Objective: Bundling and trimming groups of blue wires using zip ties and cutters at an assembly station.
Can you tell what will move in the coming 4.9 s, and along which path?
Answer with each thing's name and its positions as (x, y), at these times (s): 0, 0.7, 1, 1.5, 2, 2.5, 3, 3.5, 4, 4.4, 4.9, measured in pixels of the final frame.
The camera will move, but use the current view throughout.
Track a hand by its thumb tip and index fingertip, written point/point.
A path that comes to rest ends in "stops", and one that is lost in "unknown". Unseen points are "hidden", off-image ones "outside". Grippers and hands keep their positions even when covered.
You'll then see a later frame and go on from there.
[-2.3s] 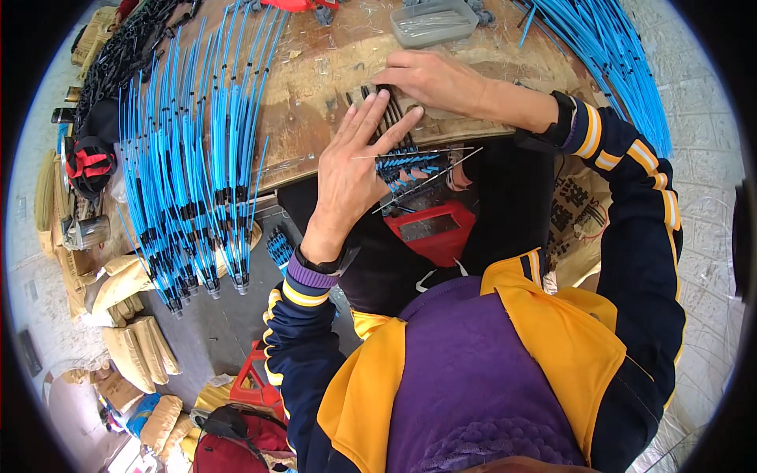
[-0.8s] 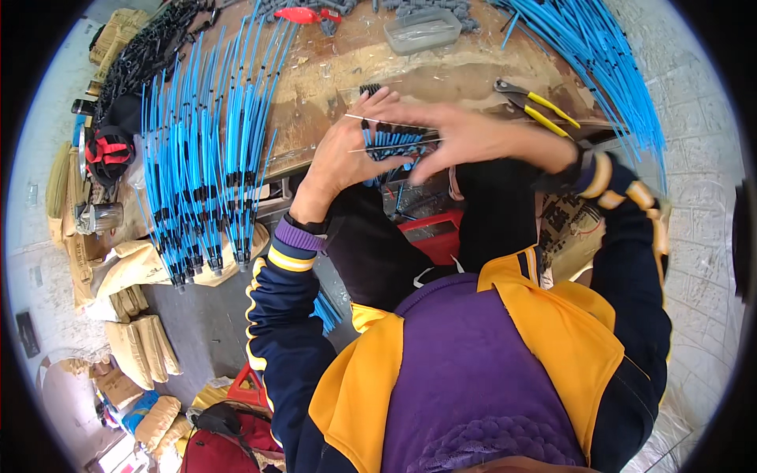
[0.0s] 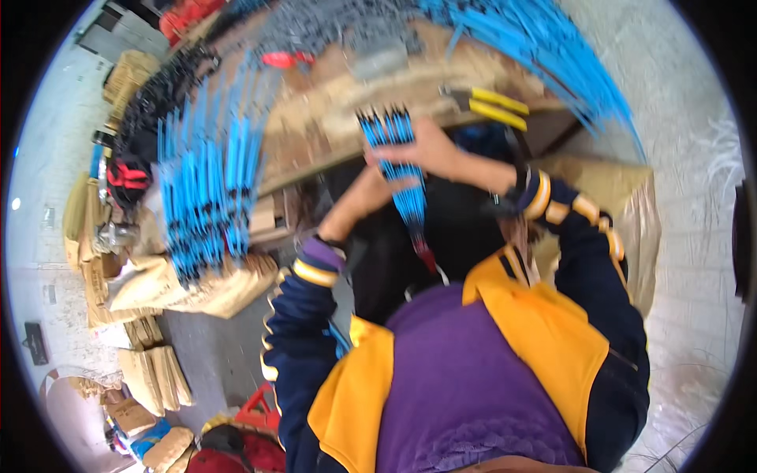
bundle of blue umbrella ribs: (400, 168) (406, 156) (403, 157) (396, 154) (394, 154) (393, 156) (393, 156) (391, 156) (393, 151) (386, 153) (386, 153)
short gray plastic hub: hidden hidden (334, 31) (343, 111) (353, 124) (343, 106) (351, 105) (347, 104) stops
left hand: (415, 176)/(413, 160) (352, 38)/(348, 33) (351, 37)/(345, 31) (340, 110)/(343, 99) (344, 119)/(348, 108) (334, 111)/(336, 95) (340, 111)/(345, 99) (355, 116)/(341, 102) (353, 112)/(340, 98) (347, 114)/(335, 100) (346, 113)/(338, 98)
right hand: (379, 154)/(373, 147) (391, 156)/(384, 147) (389, 151)/(382, 141) (380, 146)/(369, 135) (378, 146)/(368, 136) (377, 147)/(367, 137) (378, 147)/(368, 137) (375, 146)/(366, 138) (383, 138)/(385, 124) (380, 135)/(382, 122) (380, 132)/(377, 127)

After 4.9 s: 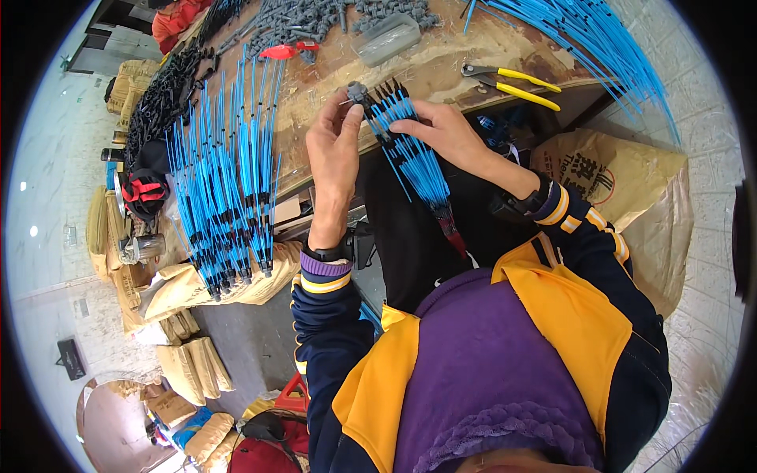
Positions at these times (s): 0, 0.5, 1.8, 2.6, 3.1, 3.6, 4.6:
bundle of blue umbrella ribs: (407, 147) (401, 154) (403, 153) (400, 169) (393, 166) (386, 164) (370, 188)
short gray plastic hub: (356, 93) (344, 98) (347, 100) (341, 116) (334, 113) (320, 119) (304, 163)
left hand: (357, 108)/(346, 91) (338, 113)/(338, 95) (340, 111)/(347, 91) (354, 124)/(349, 116) (334, 120)/(347, 112) (332, 125)/(338, 106) (337, 162)/(325, 146)
right hand: (397, 125)/(394, 118) (386, 123)/(389, 123) (386, 125)/(389, 130) (380, 146)/(389, 143) (371, 146)/(384, 151) (360, 145)/(373, 150) (363, 168)/(355, 159)

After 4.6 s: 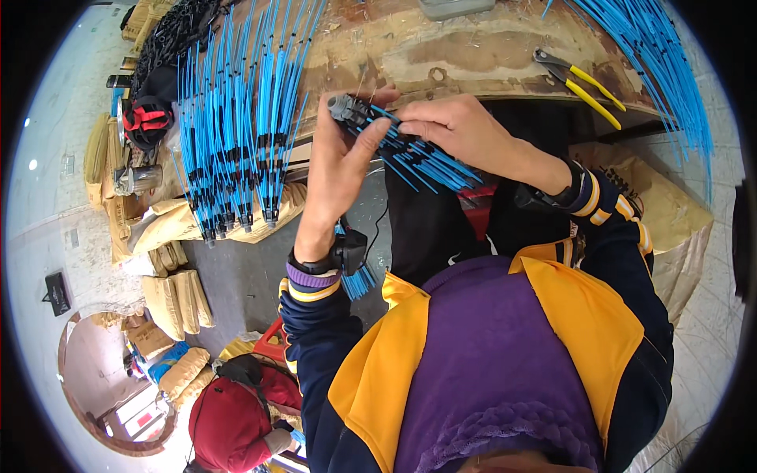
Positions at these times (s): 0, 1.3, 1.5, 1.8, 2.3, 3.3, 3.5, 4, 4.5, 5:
bundle of blue umbrella ribs: (414, 154) (407, 166) (406, 170) (388, 174) (396, 177) (450, 182) (443, 180) (448, 170) (447, 180) (432, 163)
short gray plastic hub: (343, 109) (334, 145) (331, 149) (315, 159) (331, 148) (414, 138) (403, 135) (416, 126) (419, 137) (399, 108)
yellow-handled cutters: hidden (503, 95) (409, 134) (395, 141) (414, 157) (508, 177) (497, 173) (490, 91) (511, 161) (487, 137)
left hand: (384, 116)/(373, 94) (378, 141)/(369, 131) (374, 149)/(365, 135) (358, 158)/(346, 147) (374, 149)/(365, 137) (443, 154)/(436, 135) (439, 151)/(431, 132) (442, 133)/(427, 124) (443, 147)/(434, 135) (433, 122)/(430, 108)
right hand: (410, 129)/(402, 116) (480, 113)/(472, 108) (400, 142)/(395, 125) (390, 153)/(374, 142) (404, 154)/(382, 141) (497, 175)/(483, 182) (482, 185)/(465, 187) (513, 99)/(444, 75) (509, 175)/(484, 143) (495, 167)/(482, 133)

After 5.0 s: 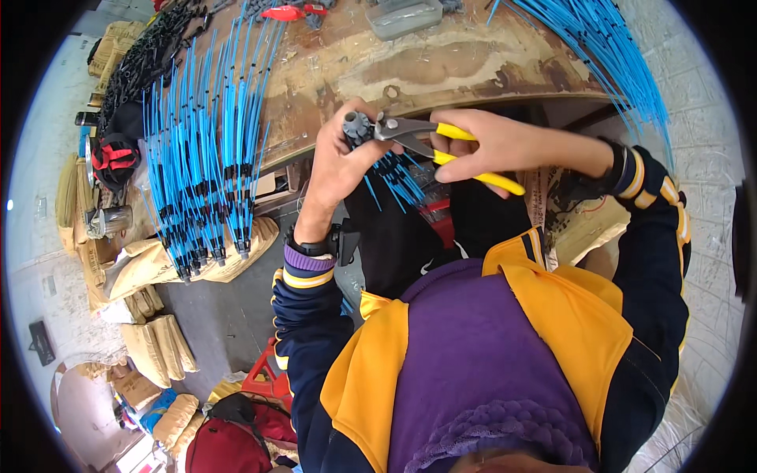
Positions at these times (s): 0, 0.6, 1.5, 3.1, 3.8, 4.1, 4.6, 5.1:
bundle of blue umbrella ribs: (393, 175) (394, 168) (400, 165) (392, 169) (390, 177) (382, 159) (385, 170) (387, 180)
short gray plastic hub: (356, 125) (356, 115) (362, 122) (352, 125) (355, 123) (347, 106) (353, 117) (348, 134)
yellow-handled cutters: (442, 142) (442, 94) (450, 113) (429, 129) (442, 148) (427, 109) (437, 132) (423, 146)
left hand: (390, 135)/(385, 122) (391, 126)/(386, 97) (402, 136)/(393, 122) (397, 146)/(387, 113) (401, 153)/(381, 102) (399, 132)/(380, 90) (399, 141)/(386, 100) (392, 152)/(379, 127)
right hand: (454, 169)/(438, 140) (453, 125)/(449, 90) (451, 135)/(467, 132) (450, 136)/(417, 100) (457, 184)/(441, 164) (449, 139)/(435, 101) (454, 166)/(451, 151) (421, 159)/(425, 153)

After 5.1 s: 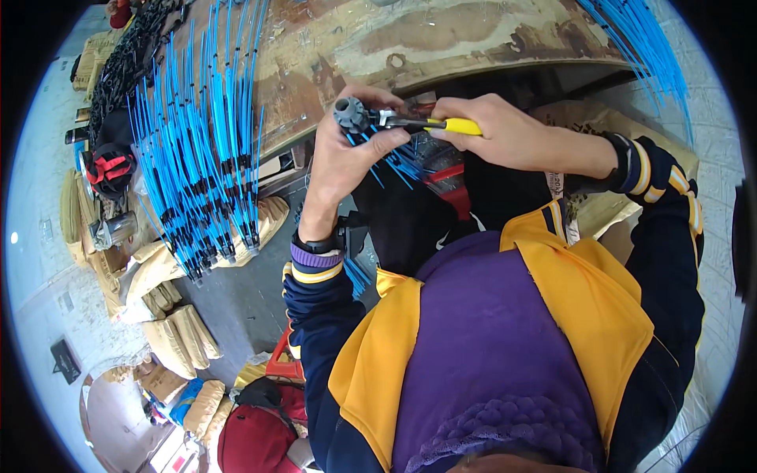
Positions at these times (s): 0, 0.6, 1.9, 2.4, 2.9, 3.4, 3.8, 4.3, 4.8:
bundle of blue umbrella ribs: (399, 160) (407, 164) (500, 129) (437, 134) (411, 184) (412, 202) (418, 185) (415, 165) (370, 159)
yellow-handled cutters: (438, 123) (462, 131) (531, 30) stops
left hand: (401, 129)/(384, 102) (420, 140)/(397, 122) (280, 149)/(305, 137) (402, 162)/(409, 145) (407, 208)/(398, 185) (383, 200)/(404, 195) (429, 216)/(424, 202) (417, 196)/(417, 182) (392, 194)/(395, 173)
right hand: (435, 135)/(438, 127) (453, 145)/(481, 154) (474, 131)/(443, 98) (451, 147)/(438, 127) (425, 195)/(421, 178) (440, 199)/(424, 191) (446, 203)/(435, 186) (453, 192)/(431, 168) outside

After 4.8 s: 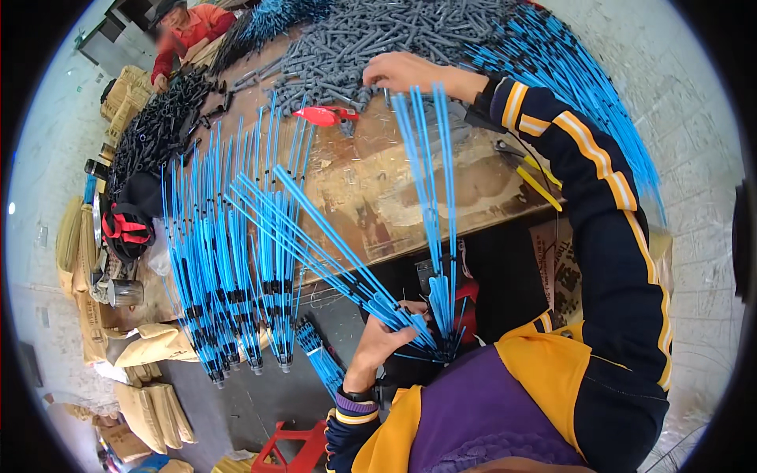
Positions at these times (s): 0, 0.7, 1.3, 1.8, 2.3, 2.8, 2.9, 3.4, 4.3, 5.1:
bundle of blue umbrella ribs: (400, 296) (415, 311) (443, 343) (458, 345) (482, 333) (470, 328) (464, 327) (441, 336) (423, 357) (438, 335)
gray tubular plastic runner: hidden (369, 122) (454, 335) (463, 340) (475, 335) (466, 335) (462, 336) (439, 331) (442, 359) (450, 341)
left hand: (418, 327)/(420, 308) (425, 337)/(424, 312) (453, 357)/(444, 330) (463, 355)/(457, 337) (470, 356)/(463, 338) (466, 354)/(456, 340) (462, 353)/(451, 340) (448, 345)/(435, 337) (422, 362)/(416, 355) (437, 345)/(433, 329)
right hand: (381, 84)/(371, 81) (395, 135)/(388, 125) (457, 327)/(455, 325) (467, 331)/(460, 328) (471, 325)/(467, 324) (465, 331)/(459, 323) (461, 329)/(454, 320) (460, 346)/(439, 322) (456, 365)/(448, 345) (460, 347)/(447, 326)

